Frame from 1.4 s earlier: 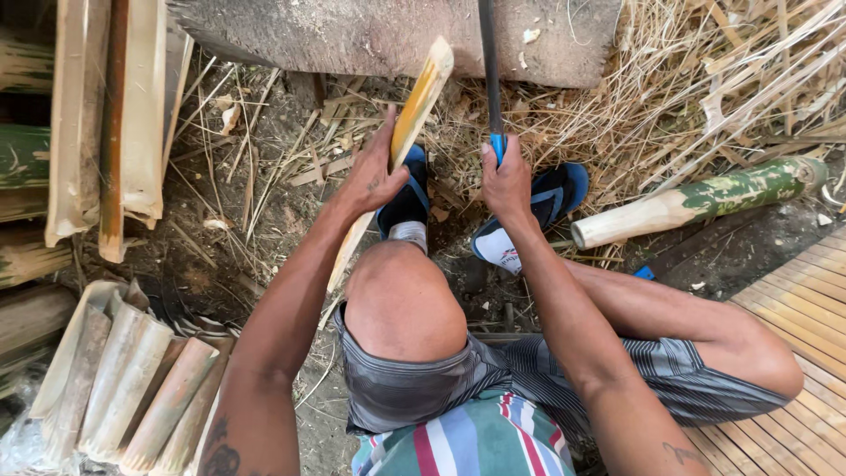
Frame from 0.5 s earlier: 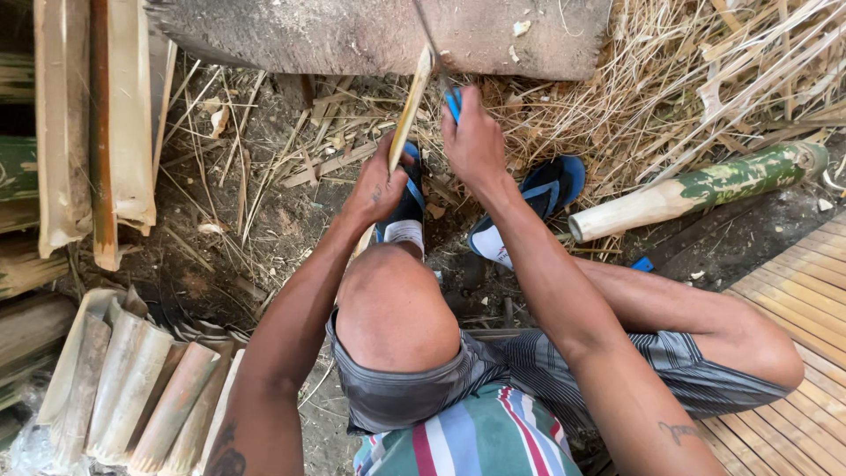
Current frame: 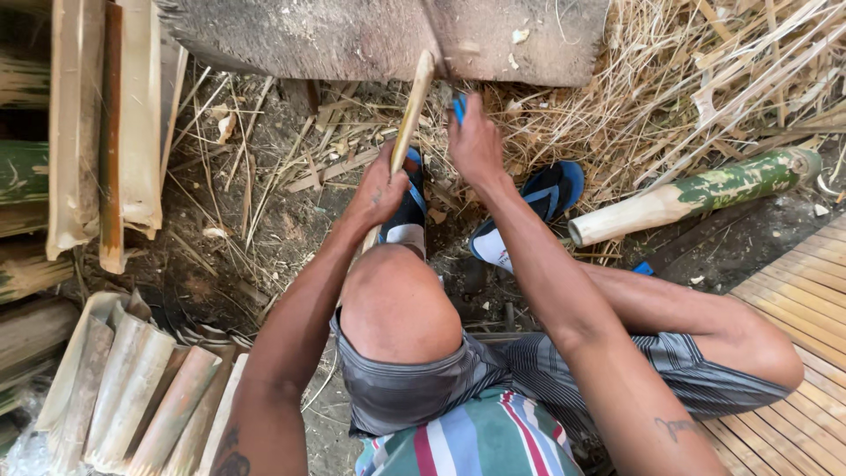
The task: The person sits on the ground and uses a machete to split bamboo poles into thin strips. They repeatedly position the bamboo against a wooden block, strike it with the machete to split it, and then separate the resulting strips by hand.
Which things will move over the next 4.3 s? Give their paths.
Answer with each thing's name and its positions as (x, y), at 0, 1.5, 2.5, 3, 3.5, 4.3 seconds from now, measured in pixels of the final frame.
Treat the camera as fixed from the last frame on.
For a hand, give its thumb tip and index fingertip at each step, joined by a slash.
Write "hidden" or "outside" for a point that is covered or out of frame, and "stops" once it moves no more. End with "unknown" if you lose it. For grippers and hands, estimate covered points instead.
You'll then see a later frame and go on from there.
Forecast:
machete with blue handle: (442, 59) (475, 80) (455, 57) (457, 54) (455, 53) (470, 62)
short yellow-orange split bamboo piece: (397, 159) (349, 27) (340, 35) (312, 198) (336, 207) (223, 57)
left hand: (400, 176)/(400, 135) (364, 46)/(332, 2) (358, 56)/(338, 24) (411, 111)/(358, 83) (414, 116)/(370, 98) (325, 63)/(267, 25)
right hand: (455, 113)/(460, 111) (479, 151)/(488, 142) (462, 97)/(470, 97) (459, 103)/(468, 90) (455, 96)/(464, 94) (474, 110)/(481, 107)

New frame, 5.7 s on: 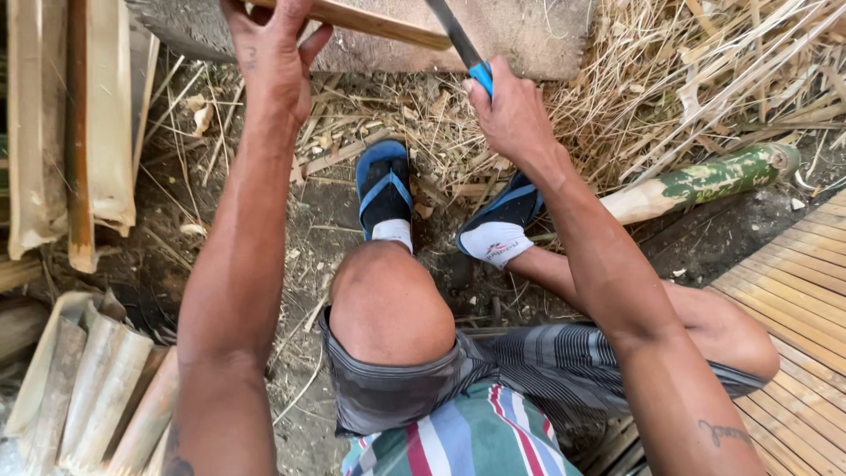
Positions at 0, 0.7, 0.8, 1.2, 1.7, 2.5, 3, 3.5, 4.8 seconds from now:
machete with blue handle: (456, 36) (475, 20) (489, 15) (480, 22) (442, 39) (499, 48) (495, 50) (486, 47) (448, 32)
short yellow-orange split bamboo piece: (337, 16) (225, 21) (230, 27) (259, 86) (336, 116) (401, 157) (406, 162) (402, 160) (349, 153)
left hand: outside (299, 15)/(252, 7) (289, 20)/(257, 9) (308, 56)/(297, 60) (328, 105)/(346, 100) (401, 186)/(394, 121) (407, 193)/(402, 125) (403, 191)/(396, 123) (375, 178)/(351, 108)
right hand: (472, 78)/(481, 85) (480, 60)/(491, 66) (489, 53)/(498, 62) (480, 72)/(490, 77) (449, 95)/(464, 90) (479, 95)/(488, 90) (474, 96)/(487, 86) (472, 96)/(482, 92) (468, 104)/(483, 111)

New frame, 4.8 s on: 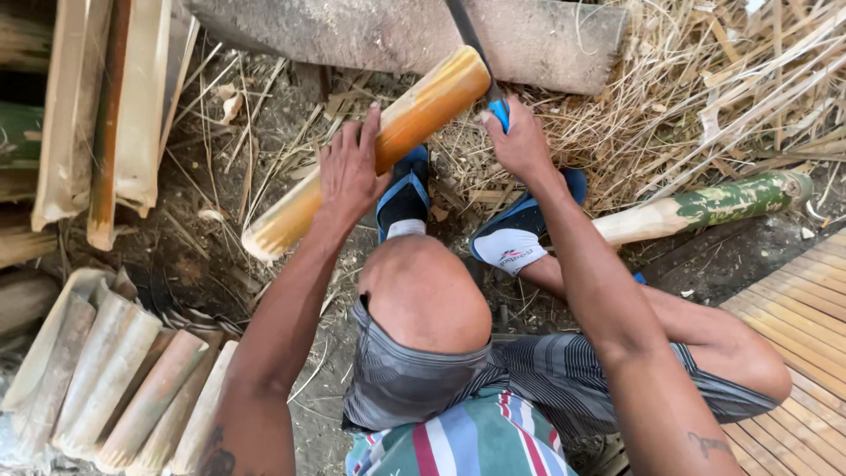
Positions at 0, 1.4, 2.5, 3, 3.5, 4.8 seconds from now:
machete with blue handle: (473, 46) (342, 113) (395, 42) (470, 80) (595, 61) (726, 174)
short yellow-orange split bamboo piece: (368, 152) (37, 345) outside stops
long pale split bamboo piece: (70, 103) (70, 103) (50, 80) (158, 27) outside (566, 74)
left hand: (389, 178)/(374, 109) (163, 301)/(91, 274) (39, 110)/(35, 99) (200, 68)/(175, 38) outside (523, 144)/outside
right hand: (486, 115)/(499, 123) (418, 163)/(428, 163) (410, 149)/(415, 146) (463, 152)/(467, 153) (543, 185)/(551, 173) (635, 285)/(666, 233)

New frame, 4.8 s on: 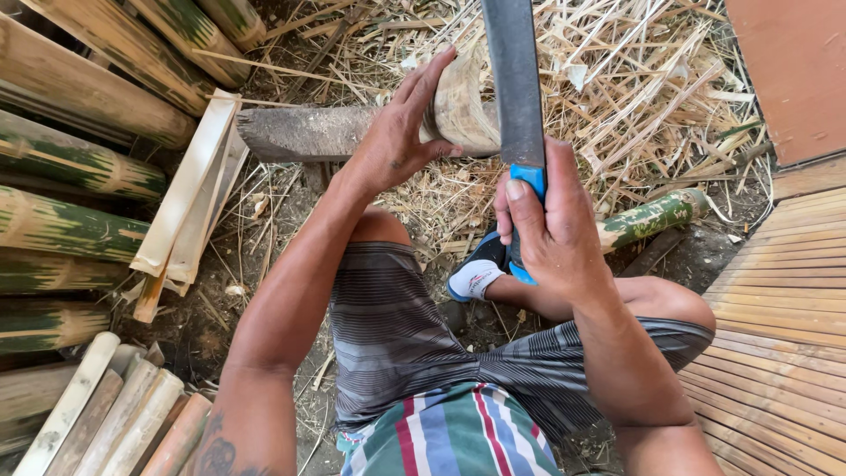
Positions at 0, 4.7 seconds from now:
machete with blue handle: (518, 99) (428, 89)
right hand: (511, 178)/(514, 144) (442, 142)/(449, 138)

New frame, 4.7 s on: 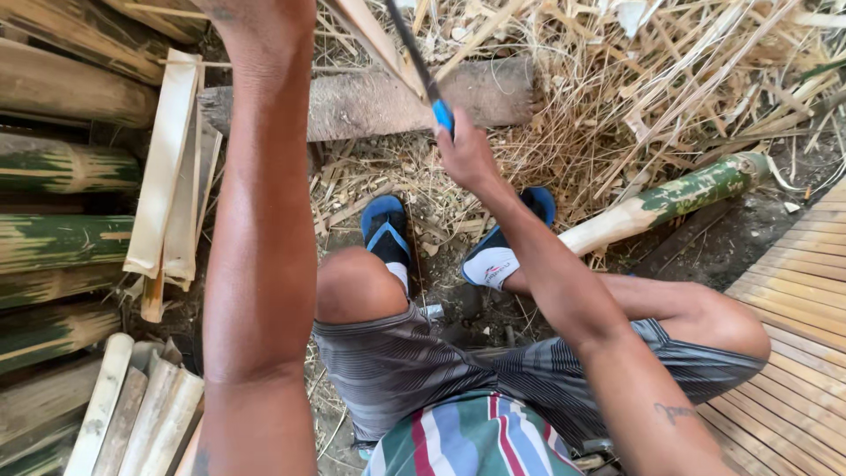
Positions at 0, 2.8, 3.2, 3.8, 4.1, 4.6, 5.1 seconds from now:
machete with blue handle: (419, 63) (446, 116) (437, 114) (447, 109) (426, 134) (443, 119) (410, 113)
long pale split bamboo piece: hidden (333, 59) (355, 74) (335, 70) (315, 69) (358, 63) (372, 58)
right hand: (438, 124)/(445, 119) (472, 189)/(480, 193) (478, 210)/(456, 214) (474, 184)/(472, 201) (443, 182)/(437, 191) (462, 190)/(460, 207) (443, 196)/(432, 207)

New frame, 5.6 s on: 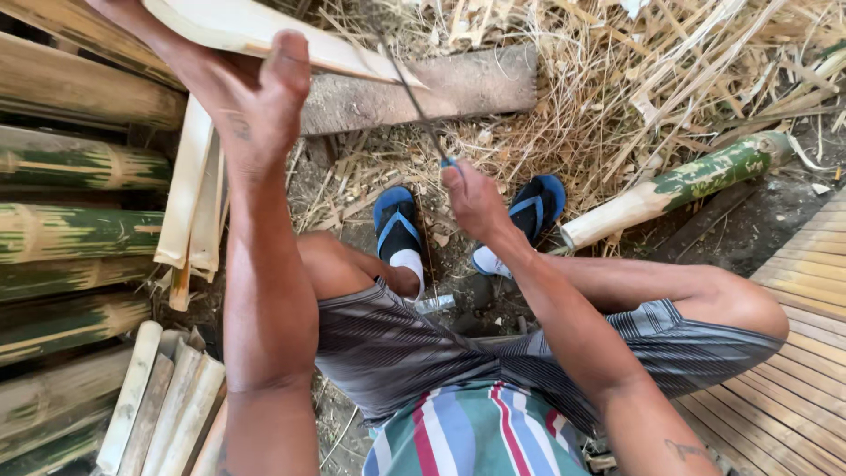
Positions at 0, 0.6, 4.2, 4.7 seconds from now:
machete with blue handle: (411, 95) (439, 120) (438, 90) (446, 94)
long pale split bamboo piece: (297, 44) (310, 58) hidden (379, 50)
left hand: (279, 47)/(105, 15) (317, 79)/outside unknown
right hand: (454, 175)/(452, 192) (460, 179)/(464, 196) (462, 157)/(459, 178) (466, 164)/(464, 183)

